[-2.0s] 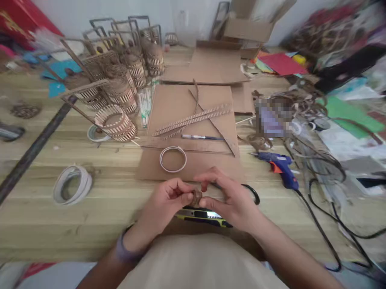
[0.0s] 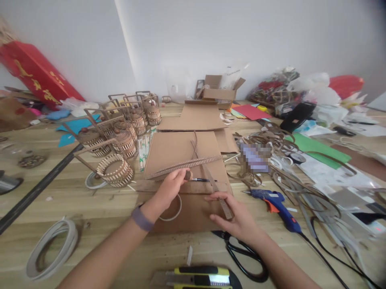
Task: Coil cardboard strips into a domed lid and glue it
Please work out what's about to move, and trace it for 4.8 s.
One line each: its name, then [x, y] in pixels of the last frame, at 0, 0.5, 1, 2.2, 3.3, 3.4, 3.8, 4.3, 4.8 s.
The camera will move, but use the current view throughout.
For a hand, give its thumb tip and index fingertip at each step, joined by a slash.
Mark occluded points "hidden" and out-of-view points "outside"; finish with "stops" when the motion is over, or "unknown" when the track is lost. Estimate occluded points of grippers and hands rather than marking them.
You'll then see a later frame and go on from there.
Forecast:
cardboard coil: [188, 174] [188, 163] [182, 192] [185, 230] [186, 241] [186, 242] [188, 250] [190, 242] [194, 261]
long corrugated cardboard strip: [212, 183] hidden hidden [253, 253] [252, 254] [251, 254] [240, 243] [243, 240] [228, 238]
corrugated cardboard strip: [184, 165] [203, 169] [195, 174] stops
corrugated cardboard strip: [196, 164] [199, 170] [192, 174] stops
left hand: [188, 167]/[192, 171] [188, 156]/[190, 160] [185, 184]/[183, 191] [185, 230]/[189, 226] [194, 246]/[195, 236] [194, 246]/[195, 238] [194, 259]/[192, 231] [200, 257]/[193, 234] [195, 272]/[204, 257]

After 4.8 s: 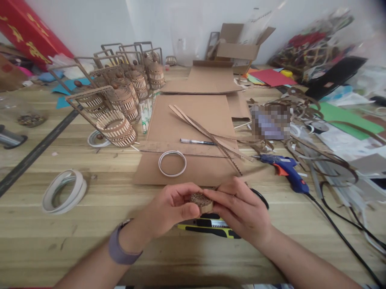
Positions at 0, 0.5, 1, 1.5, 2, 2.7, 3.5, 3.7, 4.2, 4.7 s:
cardboard coil: [201, 202] [197, 194] [202, 203] [201, 203] [192, 198] [186, 182] [177, 174] [175, 167] [189, 195] [203, 217]
long corrugated cardboard strip: [249, 174] [248, 174] [238, 177] [230, 174] [228, 171] [225, 163] [224, 106] [197, 89] [278, 168] [311, 221]
corrugated cardboard strip: [202, 129] [202, 129] [202, 129] [202, 129] [202, 129] [215, 119] [207, 106] [191, 87] [192, 156] [193, 167]
corrugated cardboard strip: [199, 131] [199, 131] [199, 131] [199, 131] [199, 131] [209, 129] [208, 132] stops
thin white tape roll: [173, 164] [173, 164] [173, 164] [173, 164] [173, 164] [173, 164] [173, 164] [170, 161] [186, 169] [208, 185]
left hand: [204, 209]/[211, 202] [206, 202]/[204, 192] [205, 216]/[209, 202] [209, 218]/[214, 204] [203, 206]/[201, 193] [191, 188]/[194, 174] [186, 180]/[186, 167] [181, 173]/[183, 162] [195, 204]/[201, 198] [213, 233]/[212, 227]
right hand: [211, 202]/[199, 189] [210, 197]/[198, 192] [212, 202]/[201, 194] [212, 205]/[200, 200] [210, 205]/[193, 201] [201, 194]/[201, 191] [202, 170]/[194, 168] [187, 169]/[180, 167] [204, 175]/[196, 172] [215, 157]/[205, 152]

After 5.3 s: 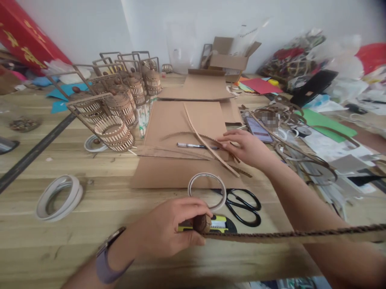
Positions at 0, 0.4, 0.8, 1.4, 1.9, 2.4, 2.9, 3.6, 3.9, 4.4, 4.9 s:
cardboard coil: [201, 224] [199, 216] [192, 201] [195, 205] [195, 204] [188, 191] [193, 193] [195, 196] [193, 200] [195, 196] [195, 196]
long corrugated cardboard strip: [296, 236] [289, 223] [282, 184] [286, 202] [284, 206] [278, 213] [276, 200] [276, 209] [277, 223] [279, 228] [280, 232]
thin white tape roll: [207, 192] [205, 186] [193, 173] [196, 175] [193, 174] [186, 169] [188, 166] stops
small white tape piece: hidden hidden hidden hidden [214, 178] [230, 157] [206, 186] [202, 189] [199, 192] stops
left hand: [213, 246]/[215, 225] [208, 233]/[212, 217] [199, 209]/[203, 196] [198, 211]/[203, 196] [197, 211]/[204, 199] [188, 197]/[195, 184] [194, 201]/[202, 184] [196, 203]/[200, 190] [192, 206]/[197, 197] [190, 203]/[189, 206] [190, 204]/[186, 210]
right hand: [220, 147]/[213, 147] [218, 173]/[210, 168] [225, 166]/[218, 161] [219, 168]/[209, 166] [221, 175]/[218, 179] [235, 154]/[237, 156] [205, 191]/[205, 185] [201, 197]/[202, 190] [200, 201]/[199, 192] [198, 200]/[193, 186] [201, 202]/[198, 198]

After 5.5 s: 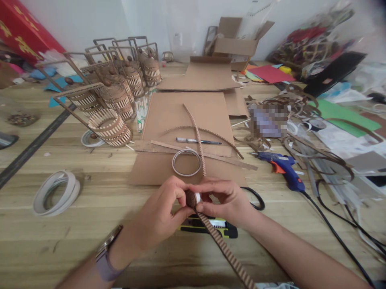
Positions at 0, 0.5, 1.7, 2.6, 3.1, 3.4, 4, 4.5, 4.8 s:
cardboard coil: [192, 198] [193, 193] [195, 198] [193, 191] [193, 192] [193, 192] [193, 190] [195, 191] [196, 198]
long corrugated cardboard strip: [226, 250] [228, 245] [216, 255] [218, 246] [217, 245] [217, 244] [217, 246] [215, 247] [212, 252]
small white tape piece: [198, 197] [199, 190] [200, 194] [198, 186] [197, 186] [197, 186] [197, 184] [199, 186] [207, 187]
left hand: [187, 204]/[181, 210] [196, 203]/[193, 192] [196, 195]/[189, 190] [197, 188]/[192, 179] [196, 190]/[192, 180] [195, 189]/[192, 181] [196, 188]/[192, 179] [198, 190]/[194, 181] [199, 194]/[194, 178]
right hand: [196, 210]/[187, 190] [198, 203]/[190, 184] [202, 206]/[182, 186] [204, 188]/[199, 192] [204, 189]/[200, 195] [204, 189]/[201, 196] [205, 190]/[199, 194] [210, 187]/[206, 193] [226, 165]/[225, 170]

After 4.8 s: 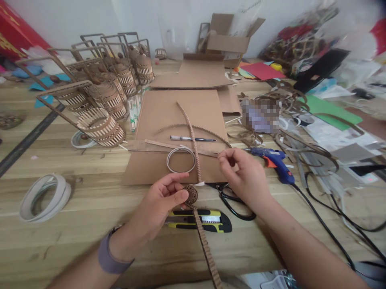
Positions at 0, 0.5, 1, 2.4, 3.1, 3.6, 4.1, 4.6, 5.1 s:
cardboard coil: [190, 195] [196, 205] [189, 193] [185, 195] [187, 197] [189, 193] [186, 188] stops
long corrugated cardboard strip: [206, 247] [204, 252] [207, 251] [277, 191] [184, 131] [160, 133] [248, 119] [260, 116] [231, 148]
small white tape piece: [201, 184] [209, 160] [255, 138] hidden hidden hidden hidden hidden hidden
left hand: [192, 190]/[188, 176] [198, 199]/[192, 185] [191, 190]/[184, 181] [187, 192]/[179, 184] [182, 197]/[179, 191] [180, 194]/[184, 202] [186, 191]/[191, 190] [187, 191]/[191, 181] [181, 193]/[193, 187]
right hand: [220, 162]/[218, 166] [216, 161]/[216, 165] [259, 139]/[255, 141] [196, 203]/[197, 203] [191, 201]/[193, 196] [191, 196]/[190, 198] [191, 191]/[192, 190] [192, 188]/[192, 190] [194, 187]/[191, 191]

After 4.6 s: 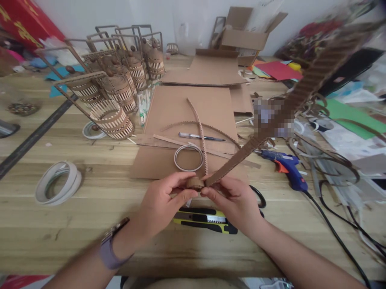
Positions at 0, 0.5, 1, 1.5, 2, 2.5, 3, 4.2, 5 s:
cardboard coil: [195, 185] [196, 187] [197, 182] [196, 187] [197, 181] [197, 188] [196, 180] [186, 188] [189, 205]
long corrugated cardboard strip: [280, 116] [244, 149] [250, 127] [230, 145] [239, 149] [218, 158] [224, 148] [225, 178] [254, 201]
thin white tape roll: [189, 158] [189, 158] [189, 158] [189, 158] [189, 158] [189, 158] [189, 158] [189, 160] [194, 176]
left hand: [195, 189]/[199, 179] [188, 191]/[200, 186] [193, 186]/[196, 171] [188, 190]/[196, 188] [191, 187]/[195, 172] [189, 192]/[196, 190] [189, 187]/[194, 168] [188, 195]/[192, 181] [194, 227]/[201, 199]
right hand: [200, 187]/[200, 188] [202, 186]/[198, 189] [199, 186]/[200, 190] [200, 185]/[200, 191] [200, 185]/[200, 188] [200, 187]/[201, 194] [198, 182]/[204, 189] [193, 172]/[191, 173] [209, 173]/[200, 173]

